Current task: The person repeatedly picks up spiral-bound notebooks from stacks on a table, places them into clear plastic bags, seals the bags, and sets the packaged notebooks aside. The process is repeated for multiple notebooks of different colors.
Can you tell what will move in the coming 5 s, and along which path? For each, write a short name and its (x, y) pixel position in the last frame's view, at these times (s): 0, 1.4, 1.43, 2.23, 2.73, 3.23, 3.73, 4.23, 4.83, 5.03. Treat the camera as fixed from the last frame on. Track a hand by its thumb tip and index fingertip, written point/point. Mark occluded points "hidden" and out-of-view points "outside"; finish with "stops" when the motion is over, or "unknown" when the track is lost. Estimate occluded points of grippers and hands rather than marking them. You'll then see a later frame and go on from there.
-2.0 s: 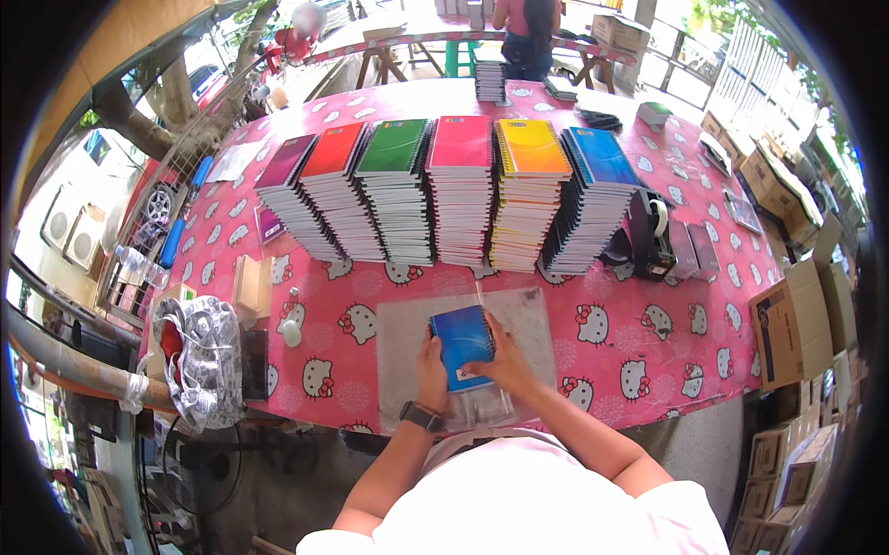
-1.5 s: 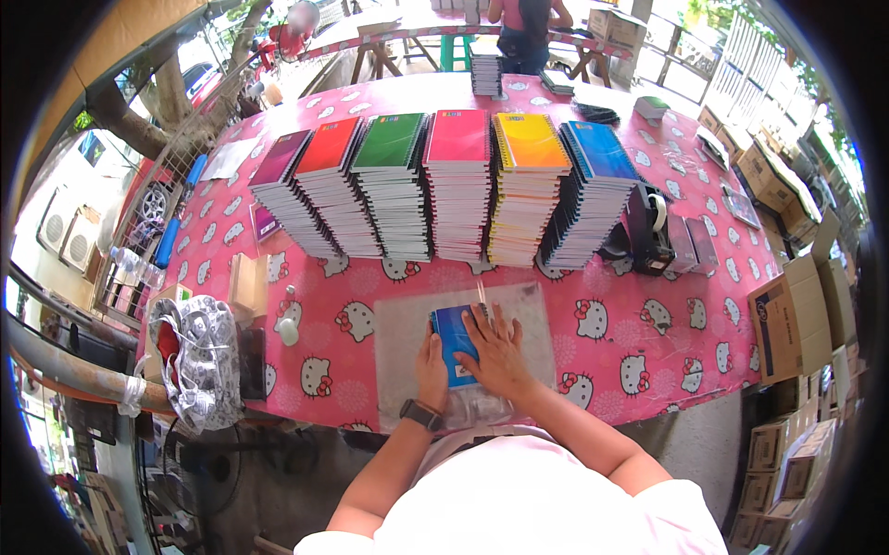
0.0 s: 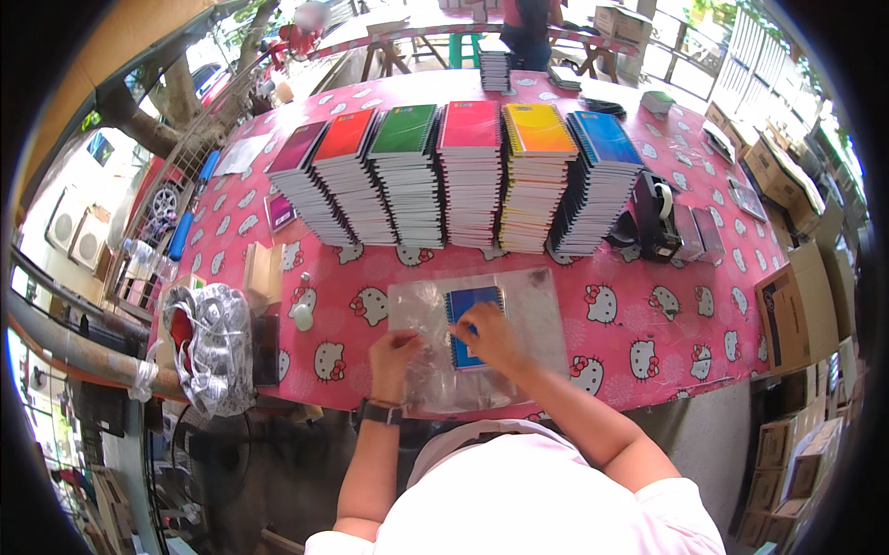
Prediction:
clear plastic wrapping sheet: (451, 337) (479, 336) (479, 337) (478, 336) (485, 338) (484, 333) (479, 332) (475, 332) (485, 332) (486, 333)
left hand: (424, 340)/(415, 334) (459, 341)/(453, 308) (462, 342)/(454, 307) (479, 341)/(481, 306) (481, 334)/(468, 280) (472, 343)/(463, 302) (481, 349)/(480, 307) (478, 350)/(476, 308) (482, 347)/(482, 303) (484, 347)/(484, 301)
right hand: (450, 333)/(461, 326) (492, 357)/(479, 310) (492, 356)/(486, 304) (471, 357)/(490, 289) (502, 374)/(488, 326) (496, 361)/(497, 303) (487, 348)/(498, 288) (665, 228)/(675, 220) (508, 294)/(513, 286) (493, 322)/(512, 298)

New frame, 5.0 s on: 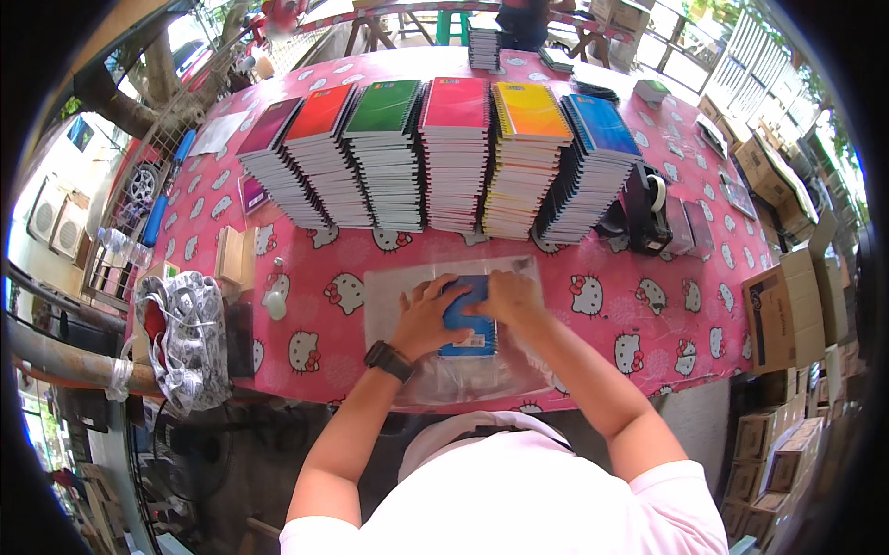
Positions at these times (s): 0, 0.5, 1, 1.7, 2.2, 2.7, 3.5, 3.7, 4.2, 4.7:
left hand: (466, 337)/(467, 290) (440, 337)/(435, 299) (471, 343)/(454, 285) (448, 307)/(444, 282) (441, 335)/(422, 294) (430, 370)/(450, 336) (470, 366)/(468, 356) (423, 352)/(444, 329) (450, 373)/(475, 326) (453, 379)/(484, 334)
right hand: (476, 312)/(497, 286) (506, 344)/(504, 299) (513, 342)/(509, 295) (509, 297)/(499, 289) (540, 335)/(530, 303) (528, 366)/(490, 340) (515, 371)/(482, 349) stops

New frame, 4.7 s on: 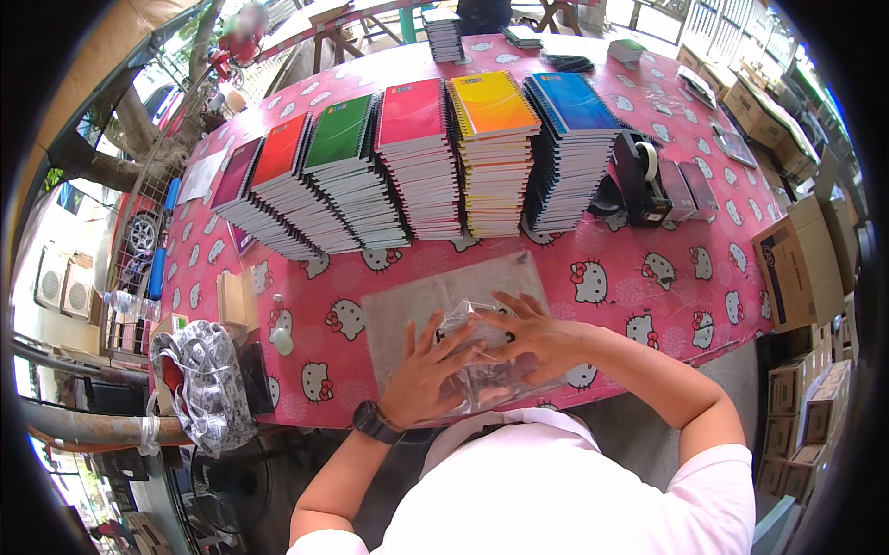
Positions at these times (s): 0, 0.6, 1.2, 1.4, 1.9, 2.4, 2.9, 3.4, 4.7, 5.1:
left hand: (459, 392)/(482, 345) (455, 388)/(479, 346) (454, 395)/(476, 348) (453, 398)/(469, 353) (469, 364)/(466, 327) (477, 359)/(468, 320) (466, 348)/(457, 332) (468, 354)/(446, 325) (511, 374)/(483, 325) (510, 376)/(471, 322)
right hand: (526, 377)/(478, 363) (662, 188)/(662, 195) (540, 260)/(541, 265) (468, 326)/(488, 316) (500, 355)/(499, 340) (492, 355)/(487, 333) (484, 357)/(486, 338) (468, 315)/(477, 307) (503, 293)/(503, 290) (482, 311)/(494, 304)

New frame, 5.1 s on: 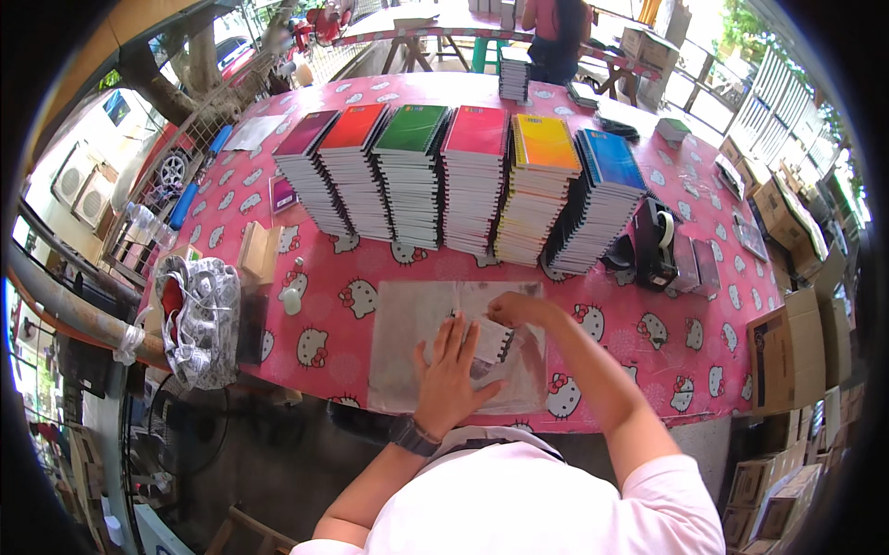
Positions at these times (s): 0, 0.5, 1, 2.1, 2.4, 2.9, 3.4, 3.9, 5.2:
bundle of small spiral notebooks: (479, 340) (495, 329) (498, 337) (490, 339) (486, 338) (488, 337) (485, 340) (484, 339) (492, 341)
clear plastic wrapping sheet: (479, 340) (502, 329) (499, 335) (490, 339) (487, 338) (488, 337) (485, 340) (484, 339) (493, 337)
left hand: (497, 386)/(476, 326) (485, 368)/(457, 286) (498, 372)/(460, 289) (470, 362)/(483, 345) (435, 367)/(465, 342) (451, 374)/(497, 348) (450, 374)/(492, 349) (448, 377)/(489, 349) (489, 352)/(495, 333)
right hand: (484, 324)/(496, 323) (529, 383)/(527, 358) (529, 371)/(548, 305) (539, 361)/(526, 350) (535, 377)/(502, 358) (526, 381)/(483, 364) (662, 252)/(667, 257) (668, 255)/(668, 258) (519, 328)/(524, 313)

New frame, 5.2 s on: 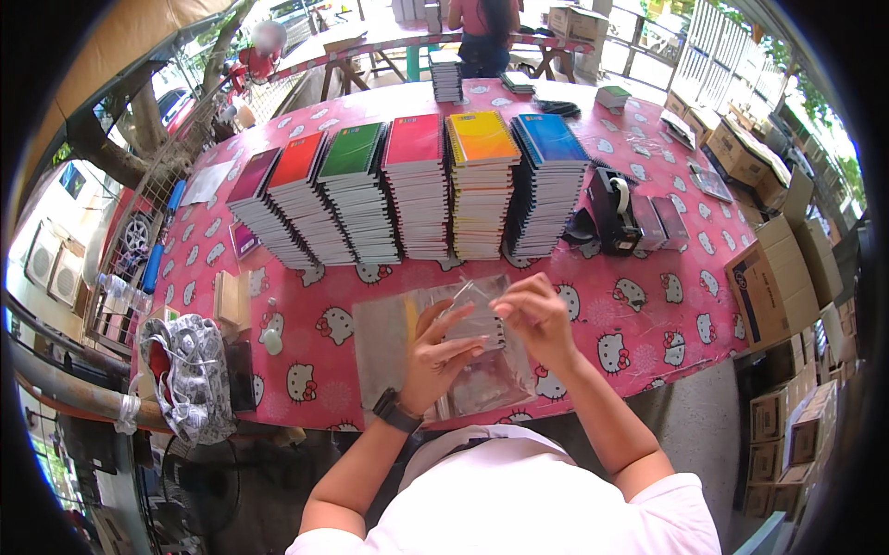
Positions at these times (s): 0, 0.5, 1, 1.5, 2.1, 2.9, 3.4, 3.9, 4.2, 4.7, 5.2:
bundle of small spiral notebooks: (472, 337) (472, 332) (473, 345) (468, 347) (457, 357) (455, 353) (460, 351) (464, 349) (567, 293) (707, 223) (690, 221)
clear plastic wrapping sheet: (472, 333) (472, 332) (473, 345) (468, 347) (457, 357) (455, 353) (460, 351) (464, 349) (567, 293) (707, 223) (690, 221)
left hand: (472, 349)/(474, 329) (455, 315)/(442, 288) (464, 362)/(463, 327) (458, 337)/(445, 308) (479, 391)/(466, 353) (477, 394)/(462, 356) (482, 392)/(476, 348) (458, 370)/(440, 308) (571, 298)/(531, 267) (499, 349)/(486, 335) (440, 369)/(417, 344)
right hand: (496, 320)/(497, 304) (479, 327)/(475, 313) (492, 361)/(478, 333) (472, 346)/(484, 332) (578, 247)/(575, 239) (628, 231)/(630, 235) (469, 333)/(488, 319) (499, 340)/(502, 340) (549, 349)/(592, 300) (696, 227)/(714, 218) (545, 315)/(540, 299)

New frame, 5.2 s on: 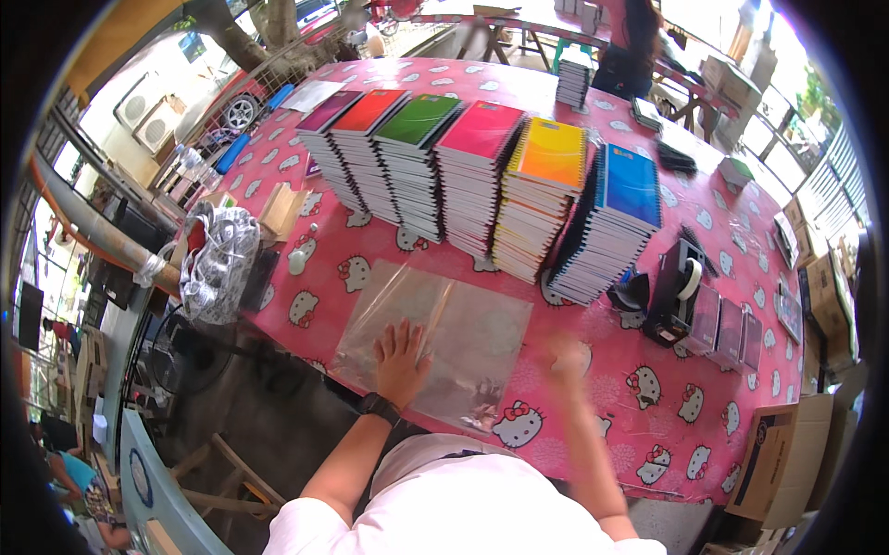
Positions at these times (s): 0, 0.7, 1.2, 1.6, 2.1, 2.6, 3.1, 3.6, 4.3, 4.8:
pile of clear plastic sheets: (433, 343) (433, 343) (433, 343) (434, 345) (429, 324) (436, 306) (235, 222) stops
clear plastic wrapping sheet: (433, 343) (433, 343) (431, 347) (562, 379) (513, 358) (469, 339) (432, 322) (465, 326) (421, 307) (409, 315)
left hand: (427, 358)/(417, 326) (393, 364)/(395, 342) (380, 336)/(360, 298) (396, 337)/(387, 318) (421, 329)/(404, 302) (431, 326)/(424, 302) (217, 247)/(198, 244) (273, 236)/(253, 224) (354, 316)/(366, 308) (408, 315)/(412, 308)
right hand: (545, 360)/(548, 343) (298, 153)/(296, 136) (401, 359)/(403, 354) (576, 386)/(571, 374) (537, 287)/(549, 277) (518, 286)/(533, 270) (398, 339)/(403, 313) (413, 323)/(427, 300) (446, 360)/(463, 331) (360, 246)/(375, 246)

